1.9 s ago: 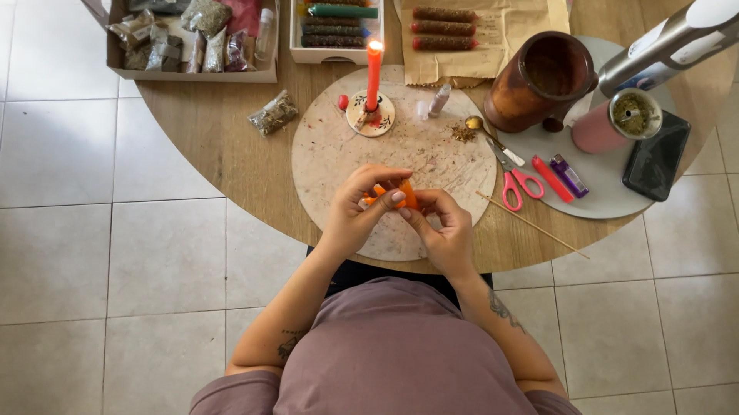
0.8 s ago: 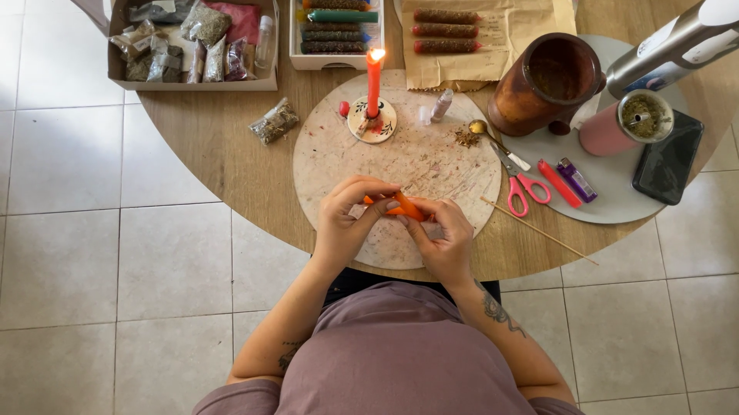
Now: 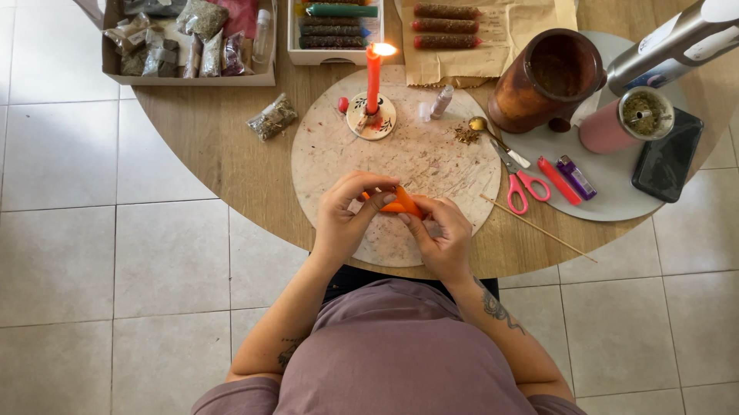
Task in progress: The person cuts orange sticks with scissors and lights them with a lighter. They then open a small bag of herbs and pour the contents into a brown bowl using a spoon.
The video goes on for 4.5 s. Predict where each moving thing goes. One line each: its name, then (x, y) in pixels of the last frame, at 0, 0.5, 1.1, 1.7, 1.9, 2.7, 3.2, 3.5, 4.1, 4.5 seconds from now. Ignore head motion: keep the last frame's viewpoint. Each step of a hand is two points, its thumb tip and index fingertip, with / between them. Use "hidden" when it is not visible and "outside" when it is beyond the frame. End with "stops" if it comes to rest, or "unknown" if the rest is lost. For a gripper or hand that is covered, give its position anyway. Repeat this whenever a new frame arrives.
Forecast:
short orange candle: (408, 202) (372, 180) (441, 157) (440, 153) (438, 155) (439, 147) (416, 131) (417, 142) (254, 141) (337, 204)
pink-handled scissors: (518, 181) (525, 170) (526, 178) (521, 160) (488, 160) (482, 158) (483, 158) (486, 163) (524, 178) (517, 181)
left hand: (397, 193)/(399, 181) (390, 174)/(389, 152) (460, 146)/(456, 127) (455, 142)/(455, 123) (455, 143)/(456, 127) (450, 137)/(454, 123) (443, 126)/(447, 116) (455, 140)/(450, 142) (286, 139)/(262, 117) (363, 211)/(354, 184)
right hand: (401, 212)/(410, 199) (519, 183)/(522, 180) (544, 203)/(540, 172) (509, 177)/(518, 151) (475, 182)/(490, 150) (470, 175)/(476, 146) (487, 171)/(488, 152) (498, 165)/(484, 150) (534, 195)/(535, 177) (535, 190)/(537, 192)

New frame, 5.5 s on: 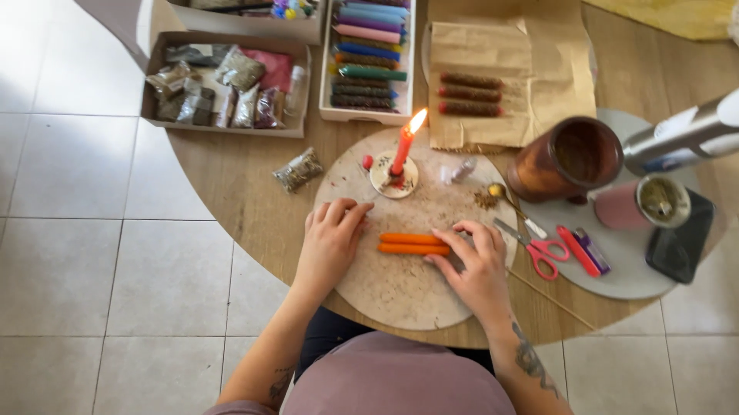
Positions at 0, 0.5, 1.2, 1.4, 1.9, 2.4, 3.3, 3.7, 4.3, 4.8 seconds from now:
left hand: (365, 223)/(368, 207) (370, 220)/(364, 221) (372, 228)/(354, 241) (371, 228)/(353, 242) (371, 229)/(351, 242) (311, 178)/(289, 198) (342, 141)/(331, 141) (365, 171)/(346, 168) (370, 175)/(351, 167) (372, 174)/(355, 167)
right hand: (430, 253)/(435, 230) (419, 254)/(423, 223) (419, 250)/(423, 221) (420, 250)/(423, 221) (420, 250)/(423, 221) (389, 252)/(390, 228) unknown

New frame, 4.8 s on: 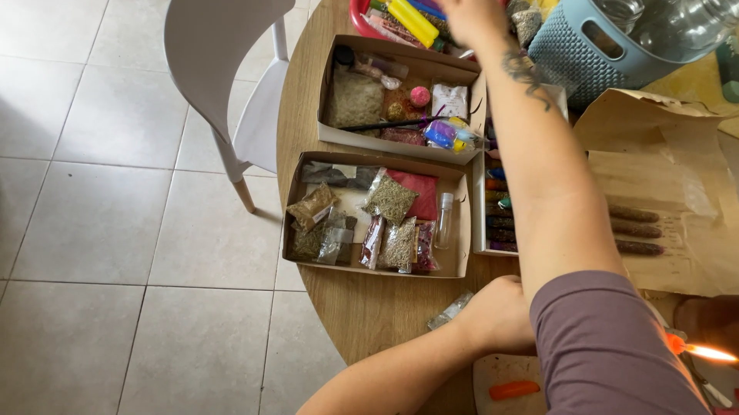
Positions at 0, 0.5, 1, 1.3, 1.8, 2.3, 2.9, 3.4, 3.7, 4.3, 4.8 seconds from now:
long purple candle: hidden hidden (452, 18) (452, 18) (452, 18) (452, 18) (456, 21) (460, 20) (456, 19) (446, 18) (436, 14)
long red-orange candle: outside (486, 3) (486, 10) (492, 5) (487, 5) hidden hidden hidden hidden (490, 9) (473, 8)
right hand: outside/(447, 24) (481, 36)/(466, 14) (473, 26)/(478, 21) (483, 25)/(486, 11) (478, 25)/(474, 14) (461, 23)/(464, 18) (446, 25)/outside (467, 29)/(470, 16) unknown

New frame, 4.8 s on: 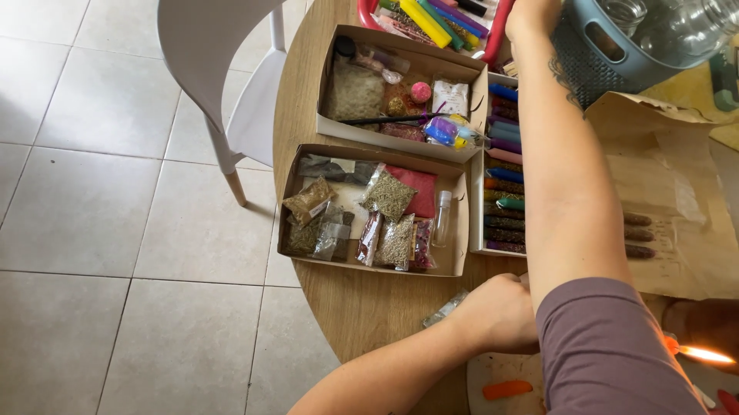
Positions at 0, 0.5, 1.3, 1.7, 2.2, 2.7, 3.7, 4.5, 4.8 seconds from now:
long purple candle: (460, 18) (460, 18) (460, 18) (460, 18) (460, 18) outside outside outside outside
long red-orange candle: (480, 6) (461, 3) outside (500, 4) (485, 8) (508, 1) outside outside outside
short green candle: (445, 28) (445, 28) (472, 11) (483, 4) (474, 11) outside hidden outside outside
left hand: (539, 326)/(525, 323) (544, 327)/(524, 319) (538, 325)/(523, 318) (542, 323)/(522, 316) (540, 320)/(519, 315) (545, 321)/(526, 315) (567, 337)/(531, 332) outside outside
right hand: outside/(498, 9) (435, 31)/(460, 24) outside (477, 21)/(494, 13) (470, 24)/(484, 3) (489, 10)/outside outside outside outside

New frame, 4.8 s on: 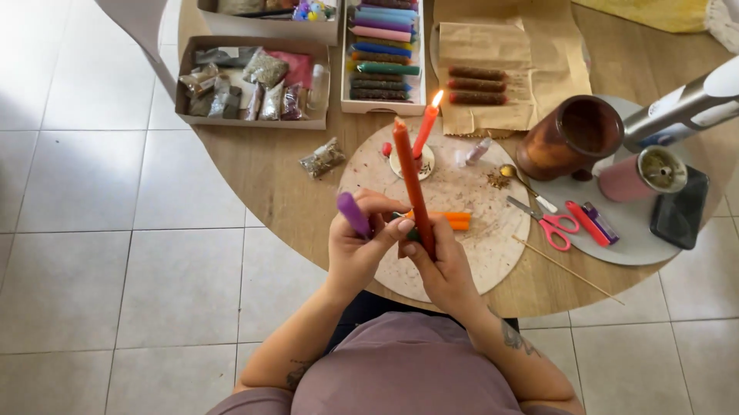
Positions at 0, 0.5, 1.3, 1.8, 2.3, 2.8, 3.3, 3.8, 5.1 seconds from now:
long purple candle: (356, 217) (313, 204) (305, 158) (307, 150) (286, 144) (297, 143) (256, 126) (135, 156) (242, 131)
long red-orange candle: (413, 188) (366, 196) (353, 171) (348, 161) (337, 158) (344, 158) (348, 175) (350, 172) (353, 167)
short green candle: (411, 233) (369, 216) (351, 190) (351, 183) (339, 179) (347, 182) (349, 192) (353, 190) (355, 192)
left hand: (410, 221)/(404, 204) (348, 190)/(349, 193) (367, 172)/(366, 164) (354, 164)/(356, 158) (342, 162)/(343, 155) (360, 165)/(356, 159) (324, 136)/(321, 128) (187, 136)/(217, 160) (280, 146)/(286, 158)
right hand: (408, 241)/(408, 222) (377, 233)/(372, 217) (371, 210)/(362, 193) (371, 199)/(359, 190) (369, 208)/(366, 186) (366, 208)/(364, 191) (364, 214)/(361, 199) (367, 213)/(363, 200) (371, 213)/(364, 207)

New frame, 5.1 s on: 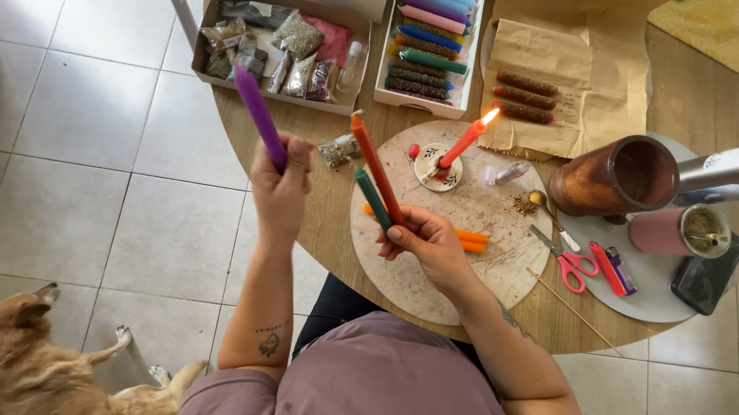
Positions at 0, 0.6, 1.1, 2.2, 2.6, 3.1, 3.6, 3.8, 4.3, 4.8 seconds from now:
long purple candle: (263, 121) (357, 125) (435, 116) (442, 115) stops
long red-orange candle: (378, 173) (357, 204) (359, 213) (414, 151) (414, 152) (413, 151) (398, 158) stops
short green candle: (374, 201) (357, 228) (360, 235) (403, 183) (404, 182) (403, 183) (392, 190) stops
left hand: (302, 140)/(307, 152) (341, 135)/(340, 122) (414, 124)/(413, 111) (405, 93)/(414, 108) (407, 94)/(412, 111) (412, 95)/(413, 114) (388, 77)/(405, 92) (383, 74)/(400, 90) (388, 75)/(402, 92) (390, 76)/(402, 94)
right hand: (388, 228)/(381, 218) (372, 251)/(366, 233) (376, 258)/(367, 237) (412, 209)/(402, 199) (412, 207)/(402, 197) (410, 209)/(400, 198) (402, 214)/(393, 205) stops

